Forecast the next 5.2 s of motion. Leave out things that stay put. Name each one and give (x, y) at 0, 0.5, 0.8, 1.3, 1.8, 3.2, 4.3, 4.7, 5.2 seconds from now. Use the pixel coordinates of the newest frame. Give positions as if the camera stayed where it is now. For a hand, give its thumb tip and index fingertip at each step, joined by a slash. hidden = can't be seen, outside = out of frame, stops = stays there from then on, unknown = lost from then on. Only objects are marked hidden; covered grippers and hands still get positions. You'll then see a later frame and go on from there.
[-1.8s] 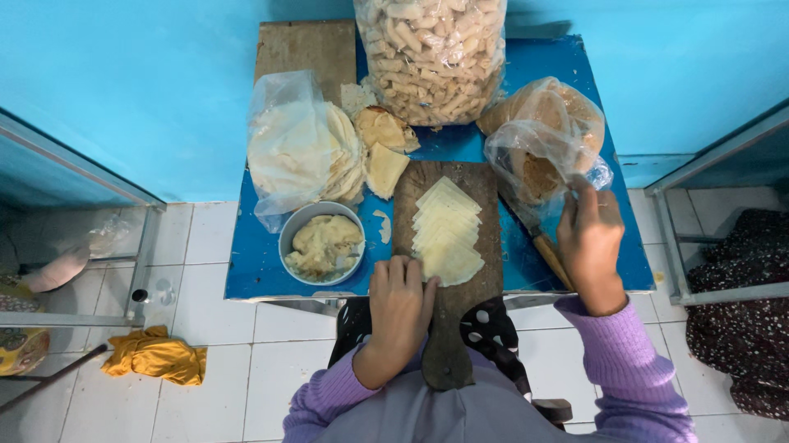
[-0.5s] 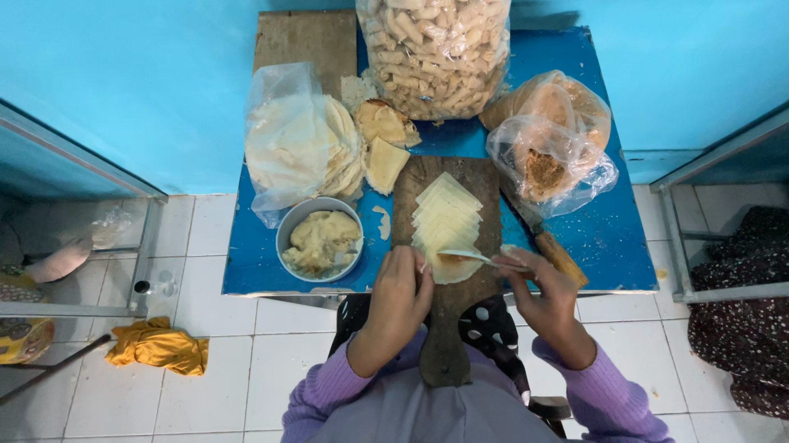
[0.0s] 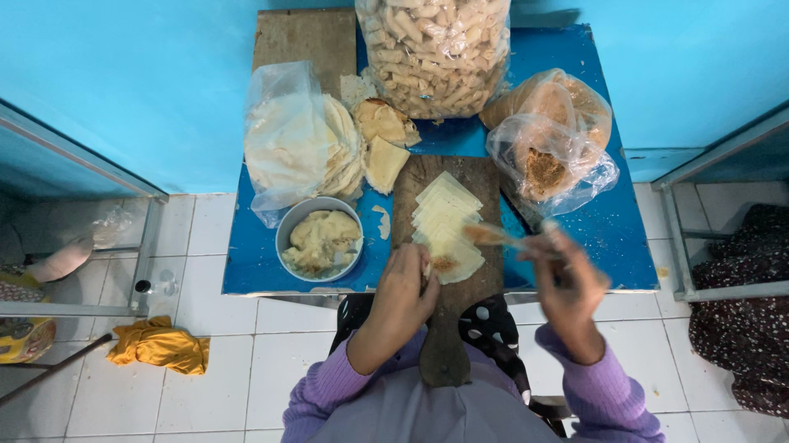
small plastic spoon: (499, 239) (558, 197) stops
thin pale pastry wrapper: (451, 260) (452, 258) (453, 258) (451, 255) (451, 260) (447, 252) (441, 228) (444, 213) (455, 230)
left hand: (431, 273)/(424, 259) (446, 269)/(434, 259) (440, 271)/(442, 264) (442, 273)/(443, 259) (446, 285)/(446, 263) (437, 269)/(444, 259) (430, 237)/(429, 223) (427, 236)/(422, 208) (438, 245)/(427, 210)
right hand: (539, 250)/(549, 225) (495, 259)/(509, 228) (475, 265)/(491, 234) (457, 275)/(464, 253) (470, 283)/(463, 260) (461, 261)/(453, 231) (453, 253)/(442, 227) (462, 221)/(471, 206) (459, 240)/(456, 191)

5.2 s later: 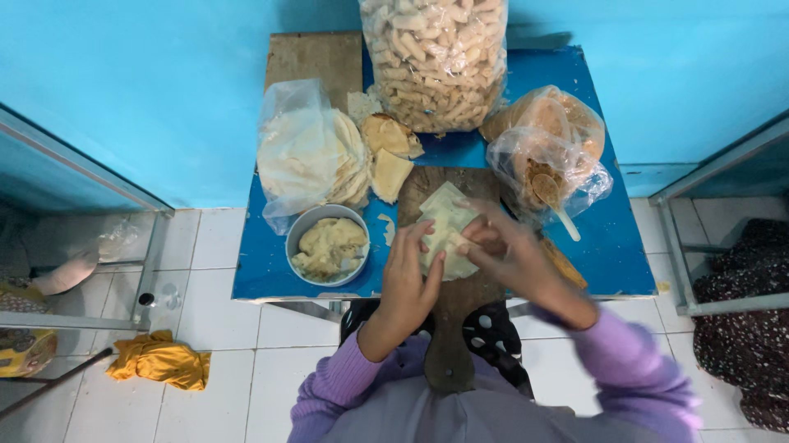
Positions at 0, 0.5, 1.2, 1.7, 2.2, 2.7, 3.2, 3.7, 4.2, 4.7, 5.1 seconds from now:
small plastic spoon: (556, 206) (556, 206) (557, 201) (562, 193) (559, 187) (562, 205) (475, 264) (469, 265) (528, 228) (554, 202) (554, 202)
left hand: (441, 254)/(431, 220) (436, 257)/(427, 227) (437, 265)/(427, 259) (434, 264)/(427, 255) (428, 271)/(421, 250) (427, 274)/(416, 247) (427, 276)/(420, 250) (429, 275)/(421, 251) (429, 275)/(421, 250) (435, 277)/(429, 256) (435, 281)/(441, 267)
right hand: (462, 249)/(458, 201) (541, 11)/outside (558, 214)/(565, 184) (571, 202)/(582, 186) (570, 192)/(572, 189) (592, 202)/(599, 199) (504, 262)/(507, 255) (499, 277)/(501, 274) (555, 232)/(571, 220) (484, 271)/(498, 240) (474, 272)/(485, 240)

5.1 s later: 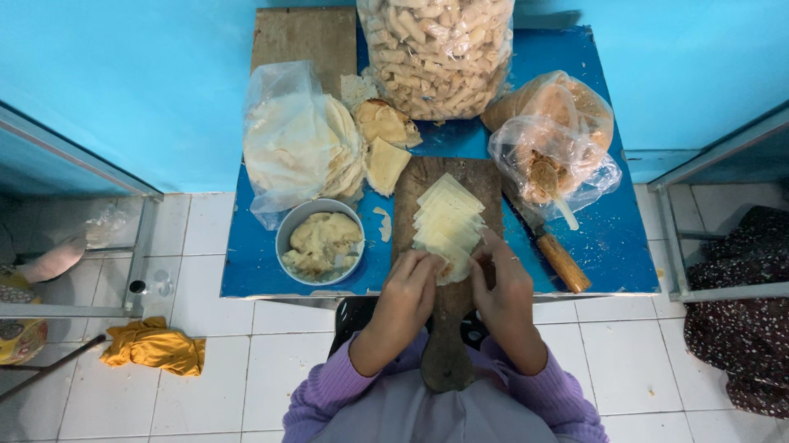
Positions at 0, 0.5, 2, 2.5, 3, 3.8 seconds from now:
thin pale pastry wrapper: (450, 262) (450, 261) (441, 251) (441, 247) (439, 241) (445, 231)
left hand: (432, 273)/(438, 260) (438, 278)/(443, 263) (433, 268)/(438, 255) (432, 261)/(436, 250) (431, 251)/(431, 247) (433, 247)/(424, 216)
right hand: (471, 264)/(484, 232) (463, 265)/(474, 235) (452, 267)/(446, 242) (450, 260)/(443, 225) (443, 260)/(438, 230) (457, 235)/(471, 195)

